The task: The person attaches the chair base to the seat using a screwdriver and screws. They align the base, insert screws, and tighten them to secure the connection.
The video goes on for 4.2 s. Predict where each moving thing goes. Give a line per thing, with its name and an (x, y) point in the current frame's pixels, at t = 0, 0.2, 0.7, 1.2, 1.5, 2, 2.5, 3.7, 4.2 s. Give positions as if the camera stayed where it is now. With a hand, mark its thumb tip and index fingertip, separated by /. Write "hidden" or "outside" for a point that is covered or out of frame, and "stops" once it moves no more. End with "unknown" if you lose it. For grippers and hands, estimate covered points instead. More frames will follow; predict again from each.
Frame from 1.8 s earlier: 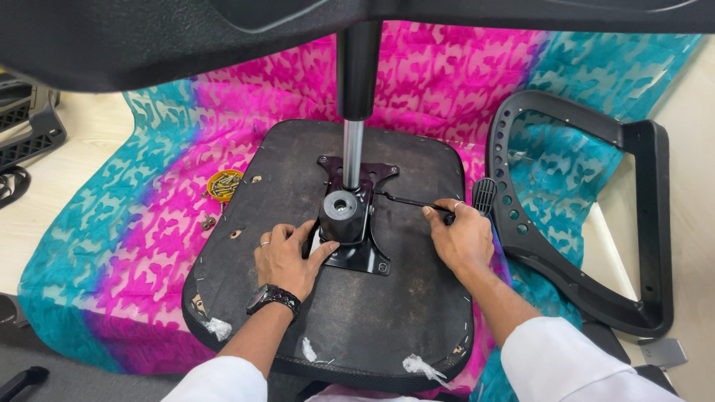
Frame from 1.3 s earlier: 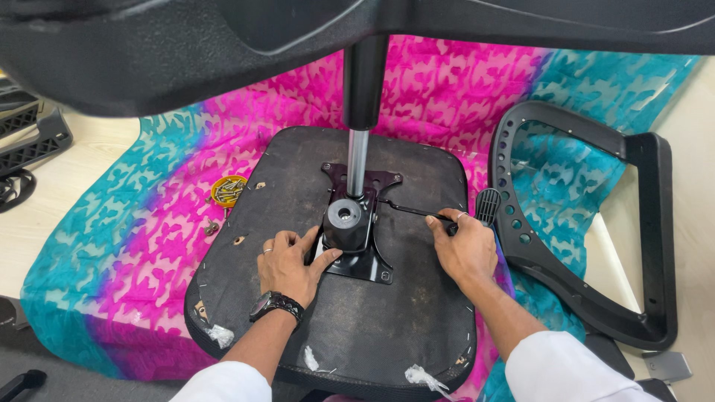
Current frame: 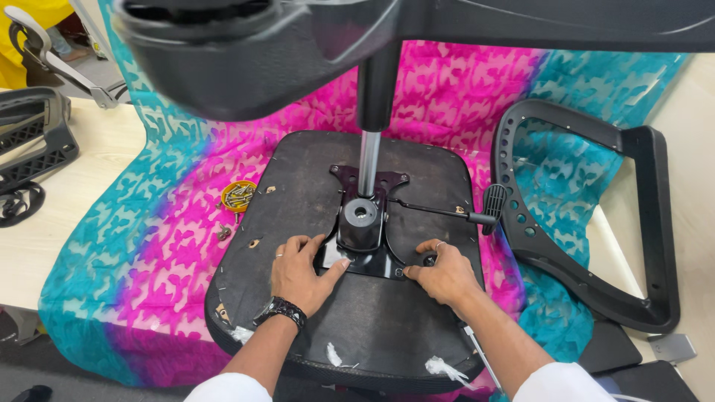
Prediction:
black-handled screwdriver: (458, 317) (440, 324) (372, 284) (307, 313) stops
short silver screw: (225, 232) (225, 232) (225, 232) (225, 232) (225, 232) (225, 232) (225, 232) (221, 234) (225, 209)
left hand: (346, 263)/(320, 236) (335, 275)/(311, 242) (280, 285)/(275, 259) (221, 242)/(225, 236) (205, 248)/(207, 238) (211, 235)/(219, 229) (209, 225)/(214, 220) (220, 234)/(218, 232) (224, 218)/(224, 206)
right hand: (410, 274)/(422, 256) (403, 273)/(416, 248) (349, 295)/(363, 291) (288, 250)/(307, 245) (290, 249)/(306, 249) stops

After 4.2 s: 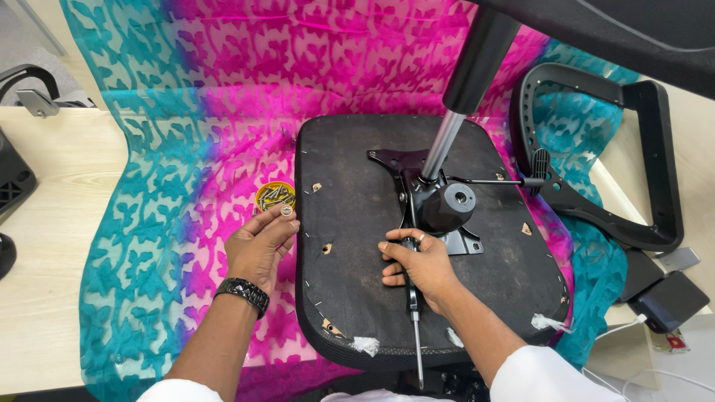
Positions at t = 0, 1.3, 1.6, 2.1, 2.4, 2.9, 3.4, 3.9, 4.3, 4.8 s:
black-handled screwdriver: (413, 303) (457, 295) (493, 261) (511, 274) (517, 279) (520, 281) (520, 280) (537, 240) (551, 217) (562, 201)
short silver screw: (286, 211) (373, 242) (369, 235) (464, 265) (475, 245) stops
left hand: (293, 222)/(283, 207) (376, 246)/(373, 241) (373, 237)/(369, 233) (468, 268)/(463, 260) (484, 248)/(478, 246) (475, 245)/(475, 245) (474, 245)/(472, 244) (482, 245)/(477, 244) stops
right hand: (381, 246)/(387, 240) (452, 258)/(461, 236) (507, 232)/(515, 229) (528, 253)/(537, 233) (534, 258)/(533, 240) (536, 259)/(533, 244) (537, 259)/(533, 244) (563, 214)/(571, 203) (568, 191)/(594, 169) (575, 177)/(615, 146)

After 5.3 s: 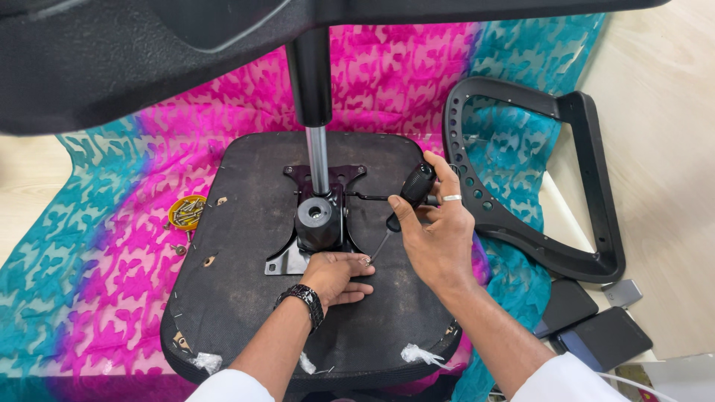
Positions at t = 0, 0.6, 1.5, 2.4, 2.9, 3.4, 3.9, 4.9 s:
black-handled screwdriver: (400, 213) (393, 211) (389, 209) (382, 216) (393, 207) (384, 211) (376, 210) (365, 208)
right hand: (392, 199)/(428, 152) (383, 199)/(417, 150) (379, 200)/(413, 149) (374, 206)/(403, 155) (385, 193)/(418, 145) (372, 202)/(405, 149) (362, 201)/(383, 149) (353, 205)/(366, 150)

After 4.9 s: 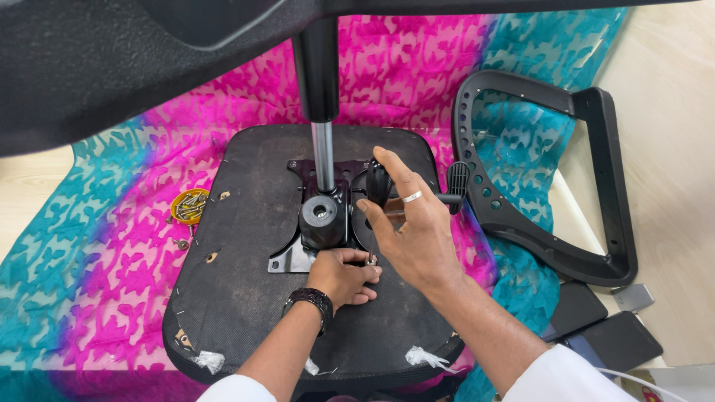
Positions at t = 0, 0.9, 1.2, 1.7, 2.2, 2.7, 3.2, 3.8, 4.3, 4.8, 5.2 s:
black-handled screwdriver: (375, 208) (371, 210) (374, 211) (375, 210) (372, 209) (371, 209) (373, 209) (380, 211) (369, 216) (378, 207) (390, 210)
right hand: (363, 204)/(379, 147) (352, 211)/(373, 162) (364, 198)/(381, 158) (360, 201)/(377, 156) (362, 200)/(374, 154) (359, 199)/(372, 154) (359, 201)/(375, 159) (374, 188)/(394, 157) (366, 196)/(383, 163) (370, 194)/(383, 160) (379, 202)/(390, 163)

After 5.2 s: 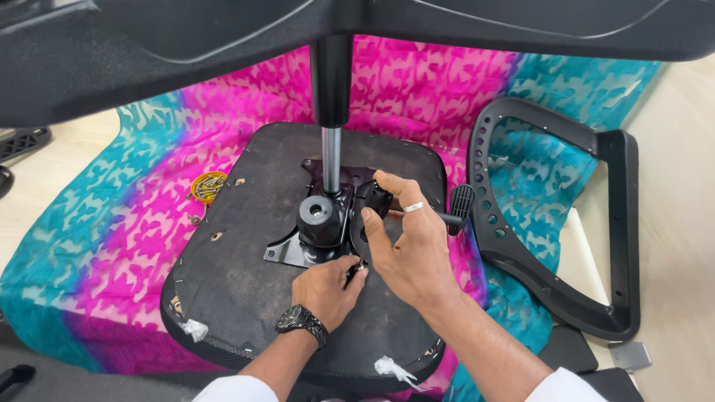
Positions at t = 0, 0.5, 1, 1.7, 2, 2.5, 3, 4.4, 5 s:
black-handled screwdriver: (372, 219) (367, 221) (365, 216) (365, 217) (360, 217) (363, 216) (363, 221) (353, 220) (355, 216)
right hand: (363, 210)/(378, 174) (358, 216)/(373, 181) (362, 204)/(381, 170) (363, 201)/(382, 173) (353, 204)/(376, 175) (356, 205)/(377, 175) (361, 211)/(380, 178) (342, 208)/(363, 179) (352, 208)/(364, 177)

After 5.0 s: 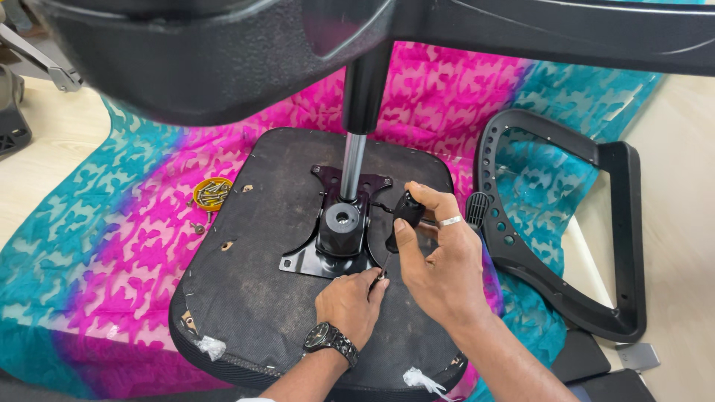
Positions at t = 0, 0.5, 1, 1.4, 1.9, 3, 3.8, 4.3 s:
right hand: (395, 220)/(409, 189) (395, 221)/(411, 190) (388, 224)/(408, 199) (397, 221)/(417, 191) (400, 215)/(421, 185) (400, 220)/(422, 187) (393, 240)/(422, 187) (391, 243)/(422, 184)

